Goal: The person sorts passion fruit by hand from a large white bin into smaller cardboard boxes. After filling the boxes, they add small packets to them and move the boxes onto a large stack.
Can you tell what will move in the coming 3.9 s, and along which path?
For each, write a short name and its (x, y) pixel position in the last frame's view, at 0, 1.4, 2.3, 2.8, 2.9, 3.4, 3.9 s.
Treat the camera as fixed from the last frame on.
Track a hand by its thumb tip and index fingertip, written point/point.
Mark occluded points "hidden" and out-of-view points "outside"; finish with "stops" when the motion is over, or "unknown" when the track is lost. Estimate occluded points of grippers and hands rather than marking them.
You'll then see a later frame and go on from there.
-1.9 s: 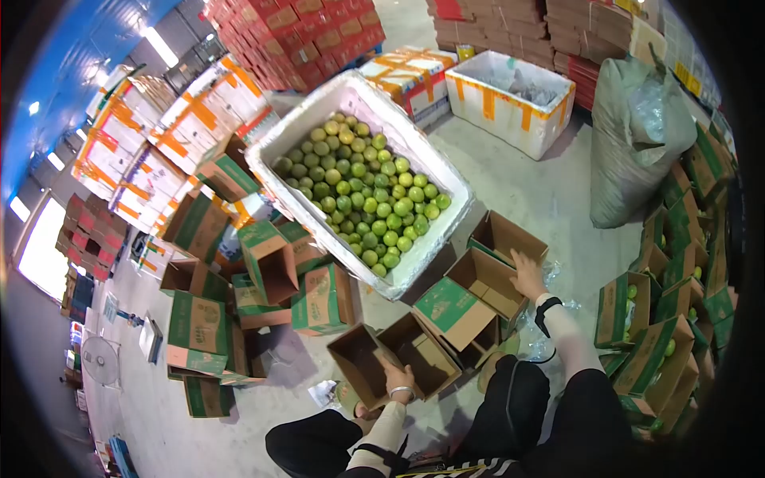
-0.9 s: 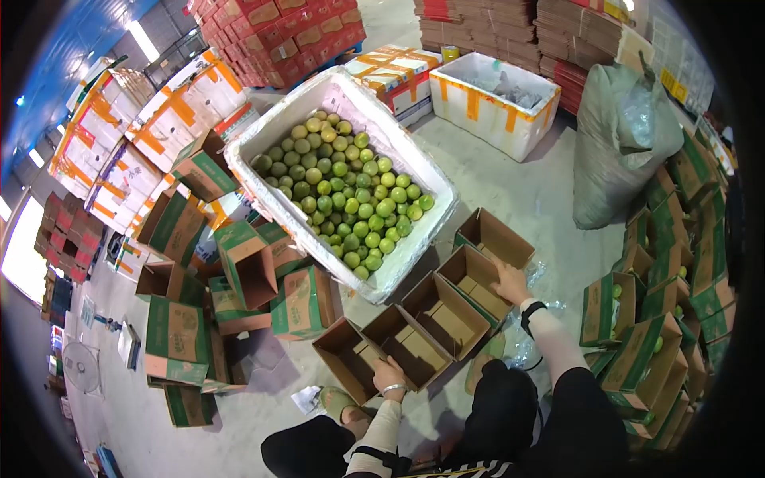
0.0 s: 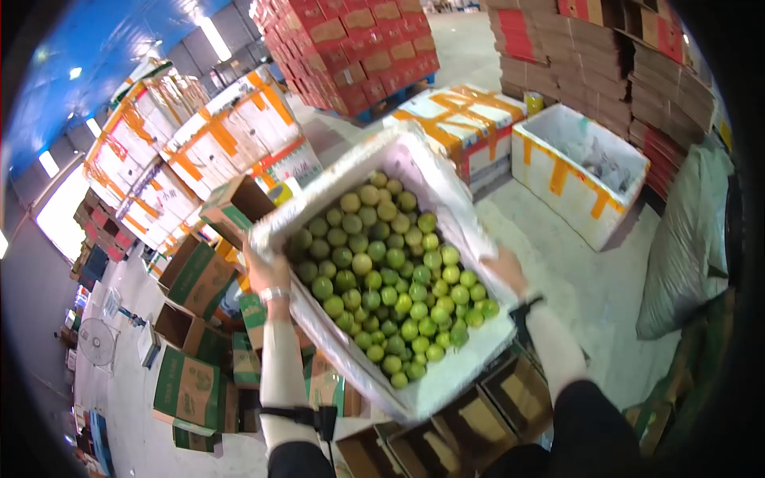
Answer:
handful of green passion fruit: hidden (400, 339) (556, 356) hidden hidden hidden hidden
handful of green passion fruit: hidden (477, 311) (568, 368) hidden hidden hidden hidden
handful of green passion fruit: hidden hidden hidden (454, 347) (456, 346) (554, 345) hidden
handful of green passion fruit: hidden hidden (493, 314) (482, 307) (489, 308) (577, 363) hidden
left hand: (278, 255)/(243, 242) (417, 329)/(410, 329) (559, 368)/(558, 332) (471, 368)/(460, 337) (471, 366)/(463, 341) (546, 369)/(556, 349) (446, 376)/(431, 345)
right hand: (481, 263)/(493, 249) (480, 332)/(475, 309) (569, 378)/(571, 359) (490, 317)/(479, 301) (494, 326)/(485, 310) (580, 374)/(587, 351) (447, 329)/(439, 306)

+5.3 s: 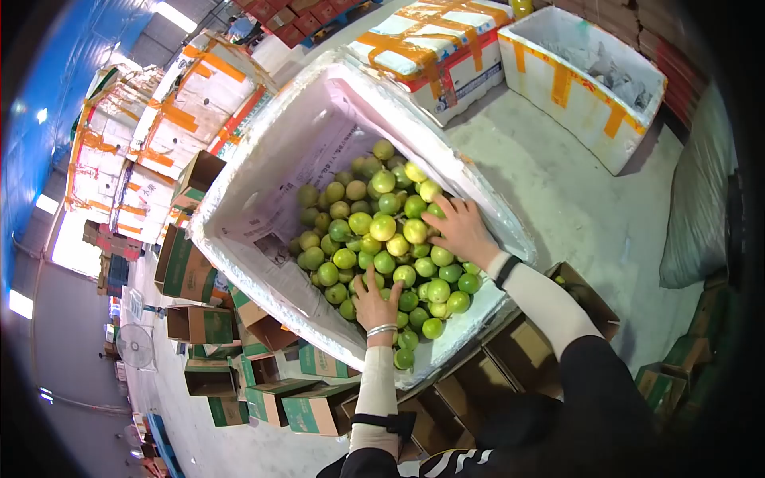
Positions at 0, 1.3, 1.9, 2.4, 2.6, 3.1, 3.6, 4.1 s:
handful of green passion fruit: hidden (403, 293) (532, 341) hidden hidden hidden hidden hidden
handful of green passion fruit: hidden (401, 253) (549, 368) hidden hidden hidden hidden hidden
handful of green passion fruit: hidden hidden hidden (478, 257) (478, 257) (547, 332) hidden hidden
left hand: (403, 289)/(365, 267) (408, 286)/(410, 279) (545, 354)/(537, 335) (452, 293)/(436, 258) (458, 279)/(435, 257) (445, 285)/(426, 262) (473, 325)/(472, 302) (415, 291)/(388, 280)
right hand: (436, 240)/(424, 215) (408, 267)/(399, 242) (545, 372)/(547, 342) (484, 283)/(472, 252) (484, 284)/(473, 256) (552, 346)/(543, 322) (494, 295)/(489, 275) (455, 279)/(459, 257)

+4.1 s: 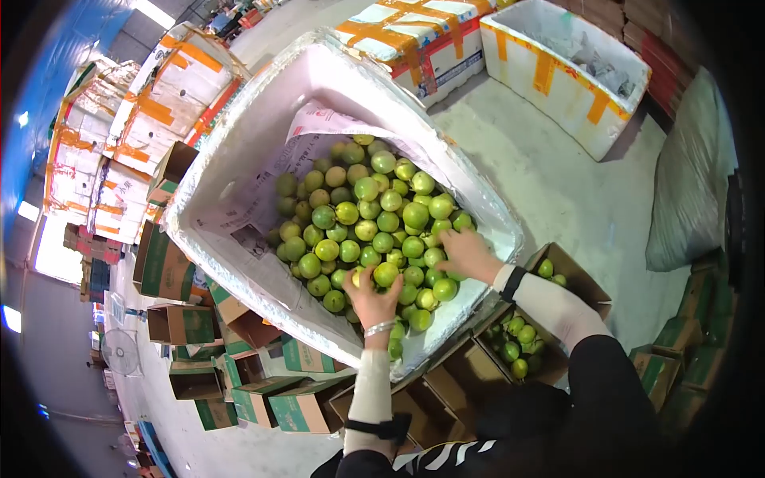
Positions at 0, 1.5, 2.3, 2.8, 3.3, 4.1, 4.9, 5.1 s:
handful of green passion fruit: hidden (453, 231) (481, 358) (482, 381) (475, 376) (475, 376) (475, 376) hidden
handful of green passion fruit: hidden (402, 305) (428, 296) (443, 366) hidden hidden hidden hidden
handful of green passion fruit: hidden hidden hidden hidden hidden hidden (368, 322) (456, 381)
handful of green passion fruit: hidden hidden hidden hidden hidden hidden (448, 310) (477, 386)
left hand: (401, 279)/(372, 268) (412, 306)/(399, 293) (441, 303)/(424, 282) (455, 370)/(435, 356) (425, 316)/(405, 300) (398, 322)/(380, 307) (377, 327)/(355, 316) (456, 381)/(441, 368)
right hand: (441, 265)/(444, 243) (448, 256)/(443, 221) (466, 364)/(464, 345) (484, 392)/(482, 368) (438, 313)/(432, 286) (428, 280)/(410, 256) (450, 333)/(437, 304) (482, 394)/(468, 366)

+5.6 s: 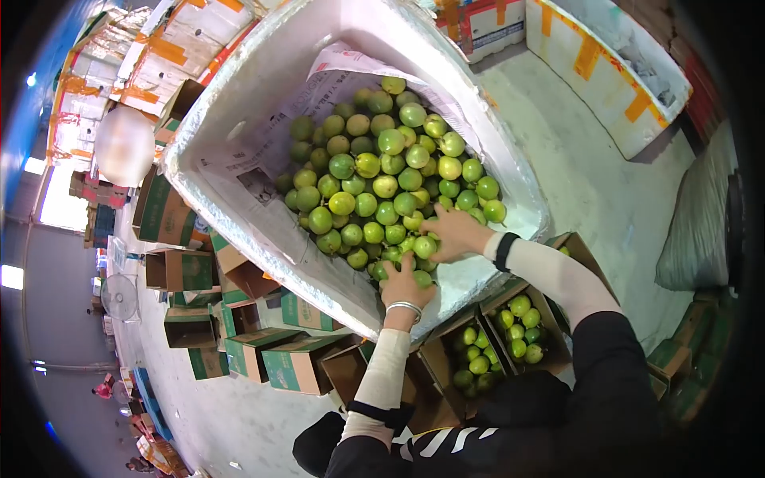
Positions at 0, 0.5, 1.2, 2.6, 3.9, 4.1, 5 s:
handful of green passion fruit: (412, 275) (416, 273) (397, 385) hidden hidden hidden hidden
handful of green passion fruit: hidden hidden hidden (393, 273) (422, 401) (422, 400) hidden
left hand: (432, 289)/(401, 253) (425, 297)/(411, 273) (380, 374)/(393, 368) (423, 284)/(401, 272) (404, 390)/(417, 393) (405, 388)/(417, 392) (387, 277)/(373, 251)
right hand: (434, 261)/(428, 232) (470, 244)/(476, 219) (486, 249)/(483, 217) (381, 189)/(375, 158) (425, 228)/(407, 218) (409, 253)/(385, 241) (432, 274)/(422, 250)

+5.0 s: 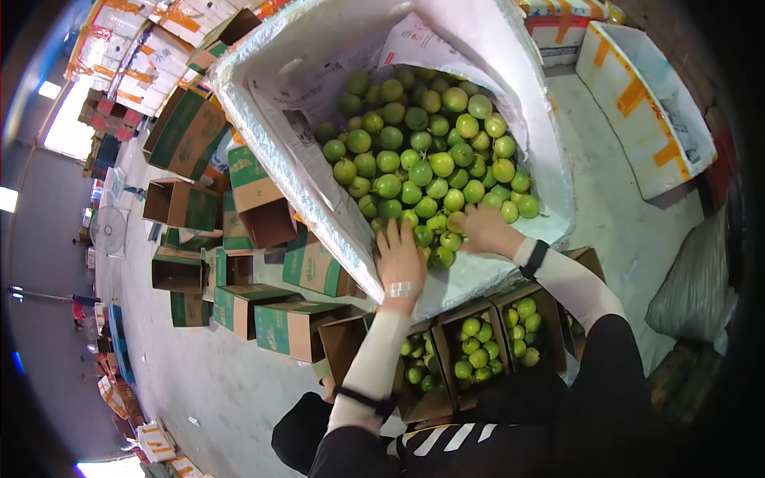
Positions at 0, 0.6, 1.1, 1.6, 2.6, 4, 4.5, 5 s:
handful of green passion fruit: (458, 223) (485, 256) (502, 249) (429, 391) hidden hidden hidden hidden
handful of green passion fruit: hidden (395, 226) (421, 244) (396, 374) hidden hidden hidden hidden
handful of green passion fruit: hidden hidden hidden hidden hidden (459, 201) (496, 267) (359, 369)
handful of green passion fruit: hidden hidden hidden hidden hidden (413, 246) (425, 248) (347, 348)
left hand: (416, 248)/(408, 218) (416, 229)/(411, 212) (434, 271)/(433, 246) (407, 362)/(406, 374) (431, 219)/(414, 197) (431, 265)/(419, 242) (439, 266)/(428, 236) (330, 365)/(333, 353)
right hand: (458, 255)/(453, 229) (480, 270)/(472, 232) (502, 250)/(498, 223) (431, 393)/(418, 378) (440, 200)/(440, 175) (460, 227)/(451, 213) (500, 255)/(481, 251) (351, 358)/(353, 363)

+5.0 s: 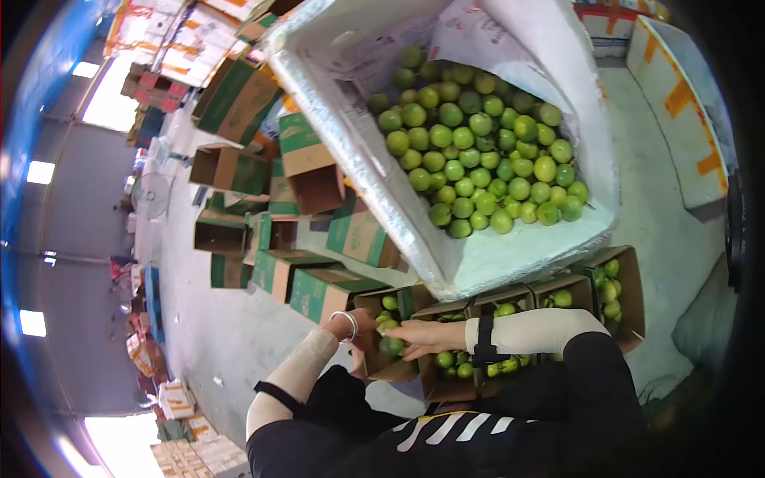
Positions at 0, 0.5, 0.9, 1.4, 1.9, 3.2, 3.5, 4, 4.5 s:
handful of green passion fruit: hidden (542, 204) (532, 207) (414, 336) hidden hidden hidden hidden hidden
handful of green passion fruit: hidden (463, 212) (458, 209) (383, 356) hidden hidden hidden hidden hidden
small clear plastic packet: hidden hidden hidden hidden hidden (619, 309) (603, 317) stops
small clear plastic packet: hidden hidden hidden hidden hidden hidden (557, 376) (504, 336) (504, 336)
small clear plastic packet: hidden hidden hidden hidden hidden hidden hidden (466, 341) (444, 351)
small clear plastic packet: hidden hidden hidden hidden hidden hidden (561, 376) (561, 376) (548, 395)
left hand: (363, 335)/(368, 324) (483, 235)/(467, 197) (470, 215)/(462, 194) (387, 337)/(373, 329) (410, 354)/(413, 340) (554, 367)/(574, 361) (556, 381)/(562, 376) (473, 362)/(471, 343) (421, 376)/(421, 365)
right hand: (386, 328)/(386, 334) (538, 211)/(535, 185) (526, 224)/(528, 206) (401, 324)/(401, 337) (678, 339)/(675, 326) (631, 352)/(638, 350) (584, 378)/(592, 370) (569, 400)/(576, 393) (557, 408)/(564, 403)

